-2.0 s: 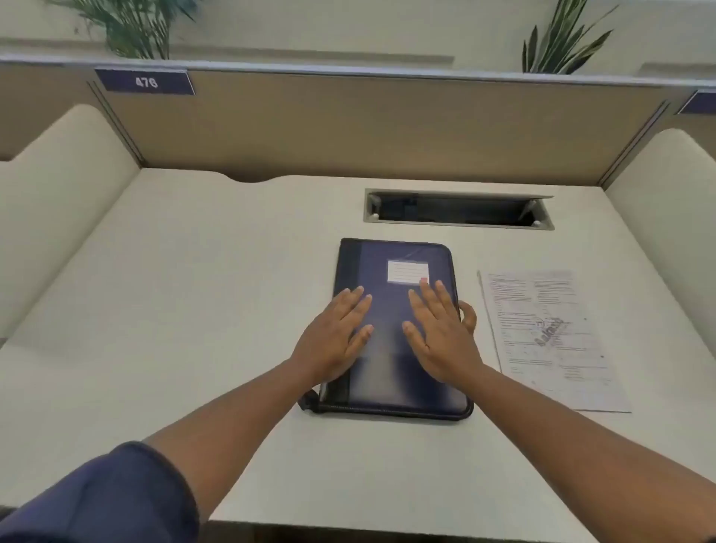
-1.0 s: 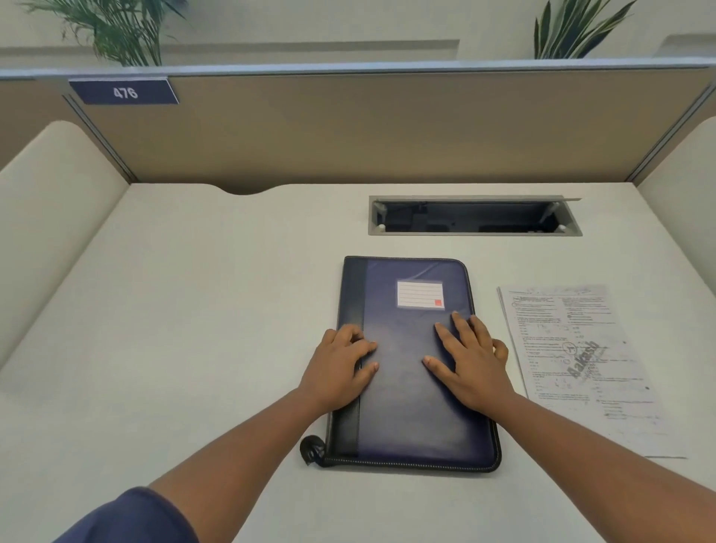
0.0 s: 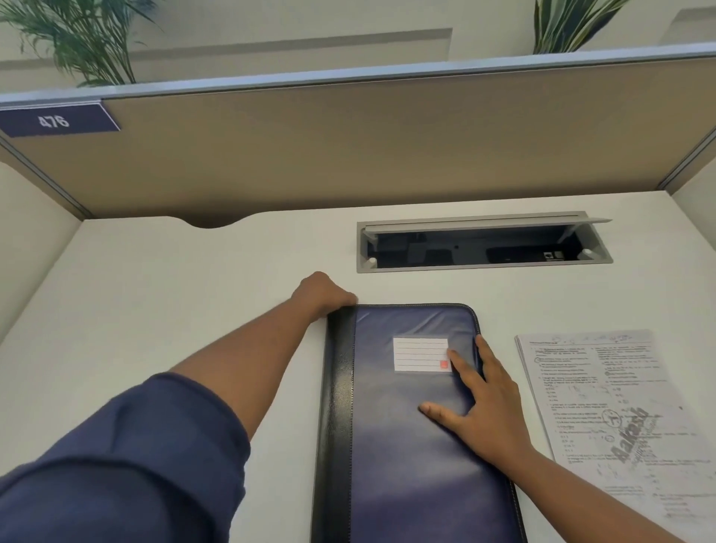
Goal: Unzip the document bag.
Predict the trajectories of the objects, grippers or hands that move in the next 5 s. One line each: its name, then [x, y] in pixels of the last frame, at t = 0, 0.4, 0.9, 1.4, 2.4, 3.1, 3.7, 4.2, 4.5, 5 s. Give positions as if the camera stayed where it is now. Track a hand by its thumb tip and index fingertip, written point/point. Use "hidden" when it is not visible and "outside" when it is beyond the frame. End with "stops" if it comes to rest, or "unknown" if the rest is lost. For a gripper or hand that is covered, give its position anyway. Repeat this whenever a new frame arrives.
navy blue zippered document bag: [409, 423] [409, 421] [408, 414] [409, 408] [408, 402] [407, 404] [407, 409] [408, 415] [411, 420] [410, 440]
left hand: [356, 300]/[335, 299] [340, 301]/[333, 296] [367, 296]/[355, 288] [415, 295]/[404, 294] [410, 309]/[406, 312] [416, 303]/[414, 304] [464, 307]/[454, 305] [466, 307]/[456, 304] [465, 308]/[455, 303] [486, 346]/[482, 314]
right hand: [426, 404]/[449, 348] [426, 408]/[450, 350] [422, 411]/[449, 356] [428, 389]/[449, 345] [424, 295]/[427, 305] [501, 326]/[498, 334] [486, 324]/[494, 337] [506, 383]/[501, 390] [526, 473]/[519, 470] outside

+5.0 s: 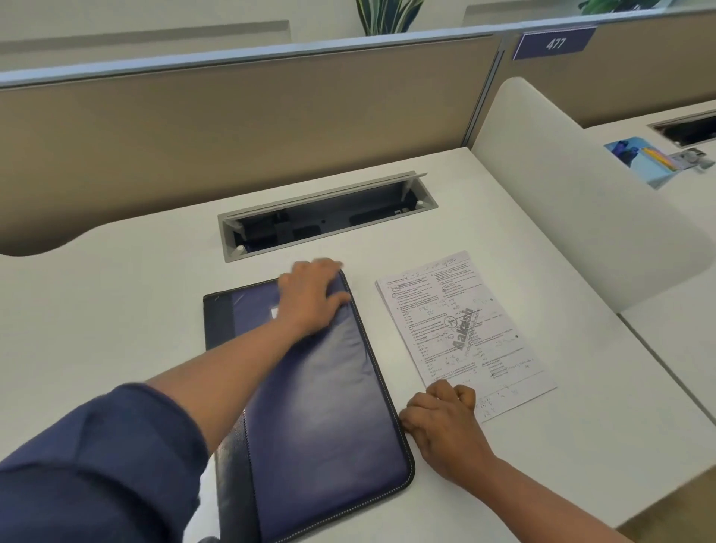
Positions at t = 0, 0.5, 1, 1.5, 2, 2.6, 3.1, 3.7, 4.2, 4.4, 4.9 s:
navy blue zippered document bag: [302, 394] [301, 396] [302, 389] [302, 384] [298, 392] [293, 393] [293, 394] [295, 389] [295, 385] [296, 379] [273, 409]
left hand: [347, 294]/[341, 269] [389, 417]/[395, 411] [391, 406]/[397, 407] [389, 407]/[395, 395] [365, 502]/[351, 530] [358, 506]/[364, 526] [346, 524]/outside outside outside outside [283, 425]/[261, 386]
right hand: [411, 433]/[412, 437] [407, 425]/[403, 428] [408, 494]/[406, 498] [373, 529]/[368, 518] [395, 443]/[404, 414] [378, 454]/[385, 446] [382, 440]/[384, 440] [387, 426]/[385, 425] [388, 421]/[385, 412] [389, 424]/[382, 413] [337, 455]/[323, 430]

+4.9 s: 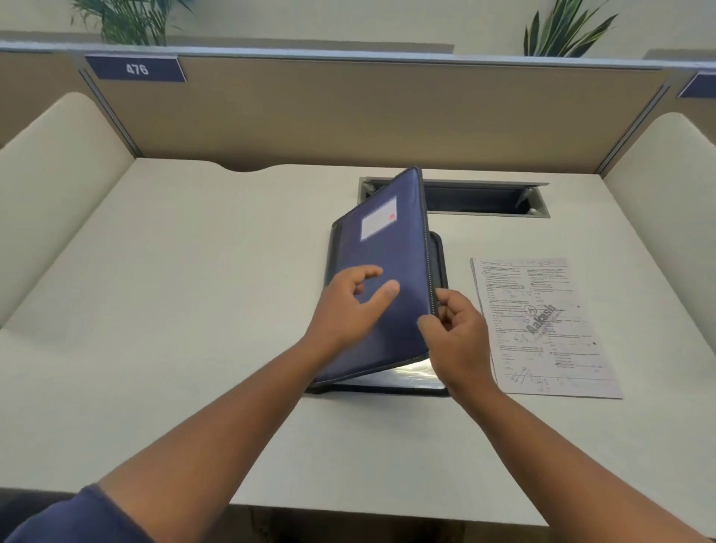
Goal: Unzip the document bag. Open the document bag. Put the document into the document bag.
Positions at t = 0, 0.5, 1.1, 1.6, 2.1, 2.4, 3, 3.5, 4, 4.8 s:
navy blue zippered document bag: [383, 286] [356, 298] [328, 311] [339, 317] stops
printed paper document: [540, 321] [540, 321] [540, 321] [540, 321] [540, 321] [540, 321] [543, 323] [545, 320] [592, 265] [584, 290]
left hand: [397, 280]/[382, 265] [298, 244]/[306, 197] [231, 290]/[182, 268] [262, 317]/[230, 299] [354, 303]/[355, 277] [472, 323]/[480, 322] [506, 314]/[503, 312] [510, 303]/[521, 298] [529, 244]/[544, 239] [540, 278]/[544, 269]
right hand: [422, 319]/[416, 303] [395, 314]/[406, 293] [415, 368]/[439, 332] [430, 374]/[452, 336] [456, 347]/[473, 322] [525, 345]/[542, 321] [528, 354]/[536, 329] [524, 355]/[532, 330] [630, 279]/[642, 265] [595, 329]/[601, 309]

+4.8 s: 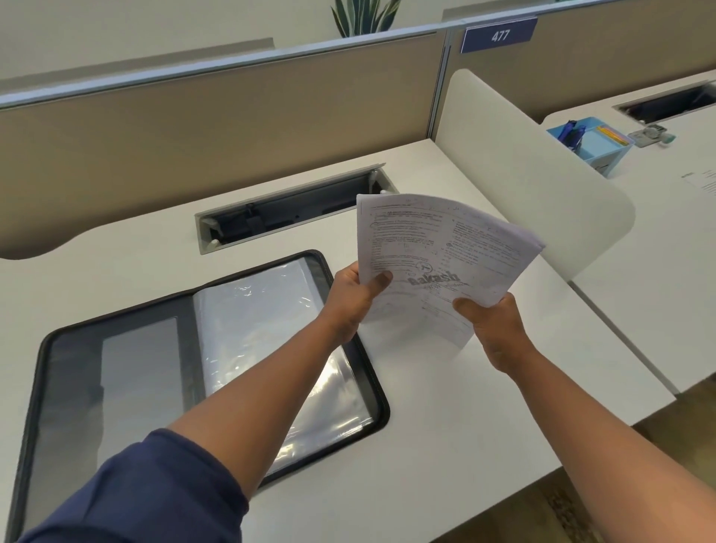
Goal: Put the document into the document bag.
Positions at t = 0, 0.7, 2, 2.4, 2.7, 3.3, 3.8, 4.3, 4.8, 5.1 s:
printed paper document: [434, 269] [269, 263] [255, 178] [235, 175] [227, 201] [257, 217] [258, 220] [254, 235] [249, 265] [249, 262]
left hand: [390, 274]/[391, 263] [217, 270]/[222, 267] [225, 291]/[227, 296] [223, 294]/[227, 287] [224, 295]/[230, 283] [204, 274]/[209, 268] [198, 270]/[204, 266] [208, 288]/[205, 258] [227, 299]/[171, 240] [228, 297]/[182, 244]
right hand: [454, 305]/[450, 285] [316, 270]/[307, 268] [281, 204]/[276, 198] [263, 204]/[257, 200] [258, 219]/[251, 212] [286, 228]/[279, 223] [292, 233]/[284, 227] [286, 236]/[278, 231] [284, 257]/[277, 256] [276, 232]/[271, 235]

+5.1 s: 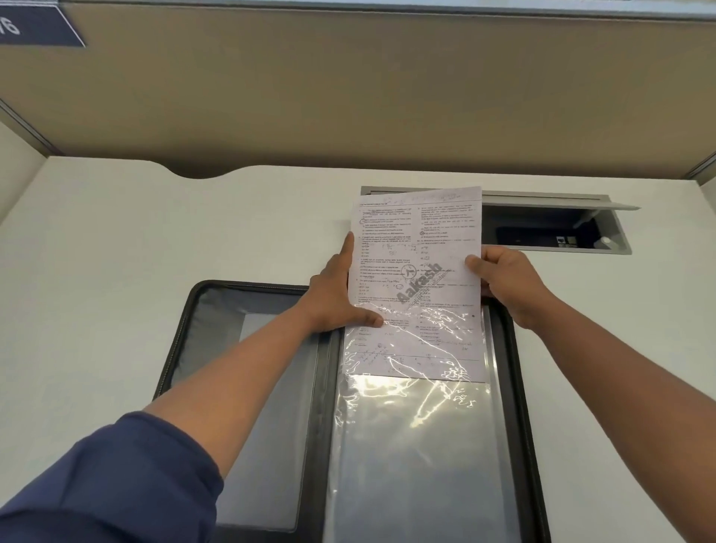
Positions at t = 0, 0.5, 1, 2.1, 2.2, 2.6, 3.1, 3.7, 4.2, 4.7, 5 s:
printed paper document: [418, 282] [417, 311] [418, 313] [416, 340] [417, 351] [415, 371] [413, 406] [413, 425] [419, 423] stops
left hand: [389, 324]/[353, 232] [388, 326]/[354, 232] [388, 323]/[356, 235] [384, 324]/[362, 242] [383, 325]/[363, 245] [383, 323]/[372, 266] [382, 326]/[373, 301] [382, 329]/[374, 312] [376, 327]/[360, 295] [356, 482]/[348, 417] [367, 515]/[352, 434]
right hand: [466, 257]/[457, 258] [467, 283]/[460, 286] [464, 257]/[458, 258] [460, 267]/[452, 262] [461, 272]/[452, 267] [457, 293]/[450, 285] [445, 300]/[442, 307] [447, 315]/[440, 319] [456, 332]/[448, 311] [448, 457]/[450, 410] [445, 508]/[456, 440]

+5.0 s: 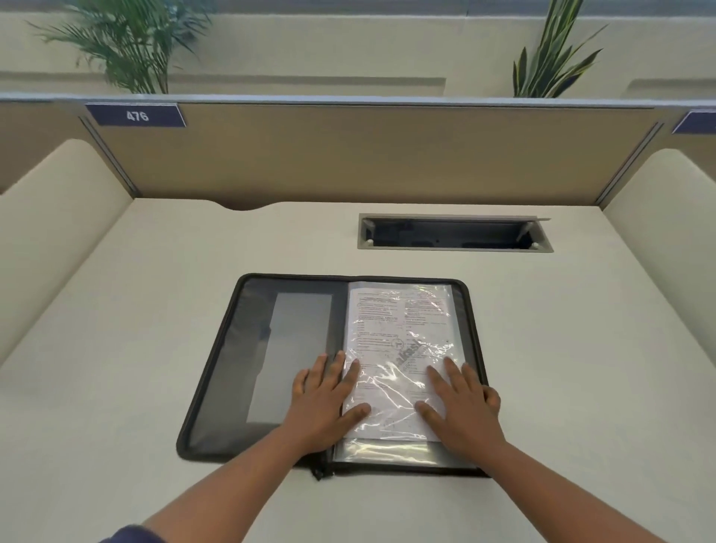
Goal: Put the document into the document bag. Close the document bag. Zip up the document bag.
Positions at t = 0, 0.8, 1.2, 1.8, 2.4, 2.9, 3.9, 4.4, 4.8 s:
navy blue zippered document bag: [340, 372] [340, 372] [344, 368] [343, 369] [406, 372] [417, 368] [394, 355] stops
left hand: [366, 404]/[355, 359] [274, 385]/[233, 360] [229, 363]/[207, 364] [241, 291]/[239, 296] [421, 313]/[401, 314] [385, 421]/[380, 365] [316, 424]/[321, 424] [305, 471]/[314, 464] [309, 474]/[314, 469]
right hand: [420, 401]/[430, 367] [422, 406]/[431, 370] [422, 408]/[432, 372] [421, 406]/[433, 373] [416, 333]/[408, 302] [481, 394]/[471, 368] [440, 408]/[451, 384] [314, 492]/[334, 492] [308, 476]/[316, 492]

